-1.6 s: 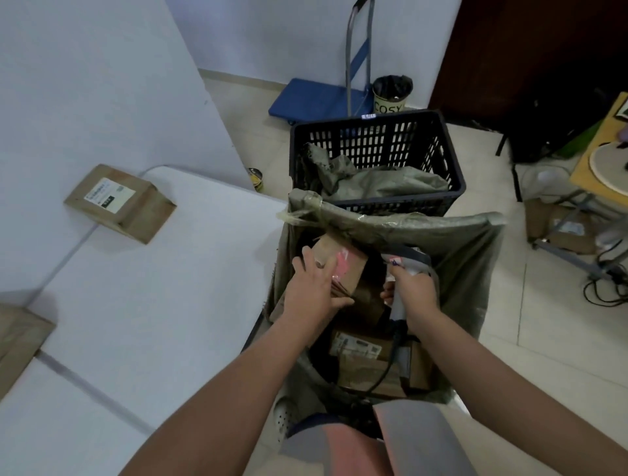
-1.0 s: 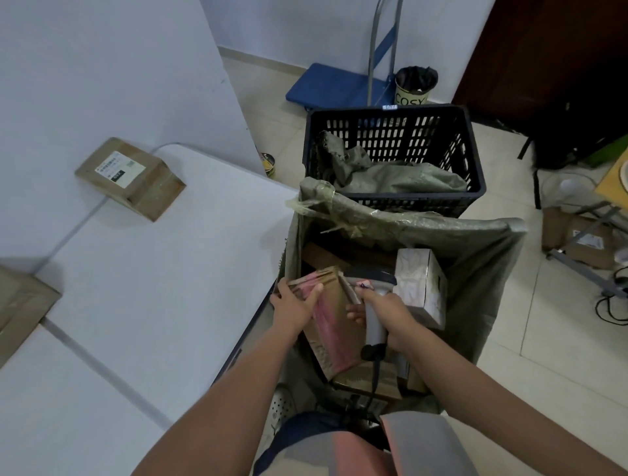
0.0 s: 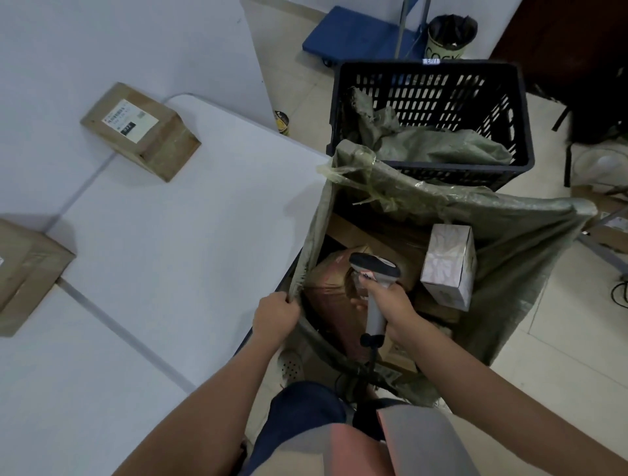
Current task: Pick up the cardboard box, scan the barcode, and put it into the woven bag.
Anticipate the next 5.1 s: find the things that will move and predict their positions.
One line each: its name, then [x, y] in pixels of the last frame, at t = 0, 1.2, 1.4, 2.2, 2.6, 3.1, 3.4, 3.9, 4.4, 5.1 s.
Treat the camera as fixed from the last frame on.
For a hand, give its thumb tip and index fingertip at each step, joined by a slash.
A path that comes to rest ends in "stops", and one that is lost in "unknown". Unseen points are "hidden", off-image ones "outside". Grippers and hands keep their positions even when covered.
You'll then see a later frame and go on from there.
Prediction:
gray handheld barcode scanner: [374, 288] [229, 233] [136, 231] [86, 256] [114, 246] [127, 242] [119, 242] [117, 246] [141, 247] [208, 256]
cardboard box with pink tape: [339, 304] [364, 314] stops
cardboard box with label marked 3-1-13: [25, 273] [25, 273] [25, 273] [87, 249] [109, 251] [155, 236] [156, 234] [154, 234] [159, 236] [191, 244]
left hand: [290, 301]/[290, 314] [212, 262]/[216, 276] [113, 271]/[120, 269] [69, 280]/[72, 265] [76, 286]/[54, 290] [134, 274]/[118, 269] [137, 273]/[119, 268] [138, 274]/[119, 268] [142, 279]/[126, 265] [160, 272]/[151, 256]
right hand: [358, 278]/[359, 280] [206, 225]/[211, 231] [109, 229]/[118, 233] [57, 258]/[76, 263] [87, 246]/[102, 253] [97, 241]/[117, 251] [92, 243]/[109, 253] [95, 250]/[108, 260] [115, 245]/[132, 256] [181, 243]/[195, 250]

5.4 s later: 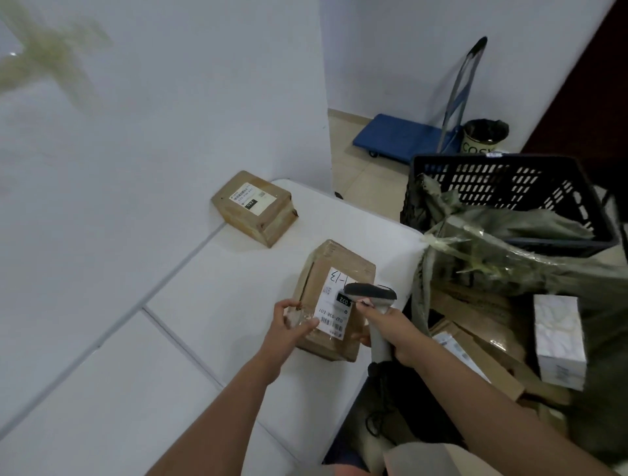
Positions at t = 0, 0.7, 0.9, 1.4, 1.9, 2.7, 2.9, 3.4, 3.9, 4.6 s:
gray handheld barcode scanner: [375, 318] [607, 328] [627, 334] [614, 333] [487, 288] [342, 213] [341, 216] [334, 237] [332, 262] [335, 261]
cardboard box with label marked 3-1-13: [334, 300] [505, 304] [504, 342] [486, 324] [483, 309] stops
cardboard box with yellowish tape: [254, 207] [254, 207] [254, 207] [254, 207] [254, 207] [258, 204] [263, 207] [299, 253] [316, 297] [318, 296]
left hand: [318, 321]/[301, 305] [476, 323]/[452, 299] [481, 345]/[451, 329] [473, 329]/[444, 331] [385, 316]/[384, 320] [275, 221]/[267, 201] [266, 224]/[271, 203] [300, 289]/[305, 258] [325, 330]/[324, 299] [323, 332]/[324, 301]
right hand: [354, 305]/[357, 314] [598, 301]/[581, 321] [615, 315]/[617, 334] [592, 312]/[589, 330] [467, 272]/[463, 284] [323, 204]/[327, 214] [322, 208]/[327, 217] [312, 228]/[320, 241] [308, 262]/[321, 272] [312, 262]/[325, 270]

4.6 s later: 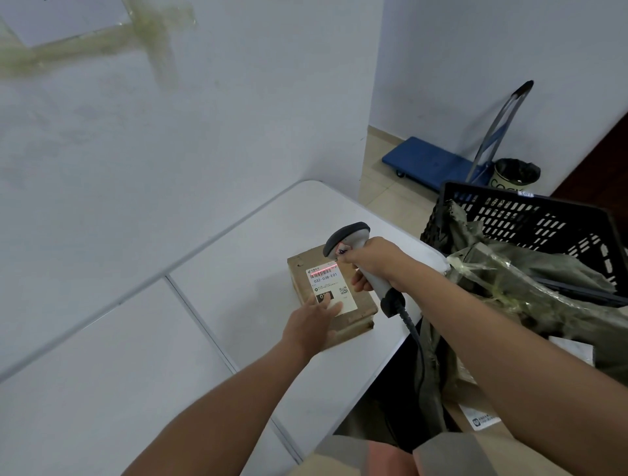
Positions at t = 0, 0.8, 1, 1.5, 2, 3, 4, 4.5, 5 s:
gray handheld barcode scanner: [362, 260] [381, 284] [374, 292] [389, 304] [543, 342] outside outside outside outside
cardboard box with yellowish tape: [332, 294] [328, 295] [325, 290] [341, 280] [466, 291] outside outside [613, 472] outside
left hand: [333, 328]/[338, 300] [324, 324]/[327, 303] [311, 298]/[287, 283] [332, 293]/[312, 273] [424, 306]/[407, 272] outside outside outside outside
right hand: [340, 257]/[351, 267] [360, 275]/[369, 287] [354, 282]/[361, 291] [371, 290]/[372, 298] [531, 317]/[524, 329] outside outside outside outside

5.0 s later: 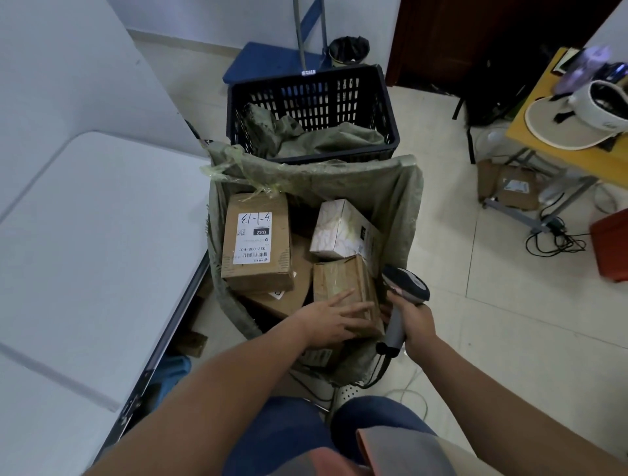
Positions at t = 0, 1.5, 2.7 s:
gray handheld barcode scanner: [400, 304] [382, 309] [91, 301]
left hand: [330, 335]/[359, 332] [323, 336]/[334, 301] [27, 385]/[32, 354]
right hand: [383, 295]/[386, 301] [367, 302]/[371, 307] [83, 312]/[105, 299]

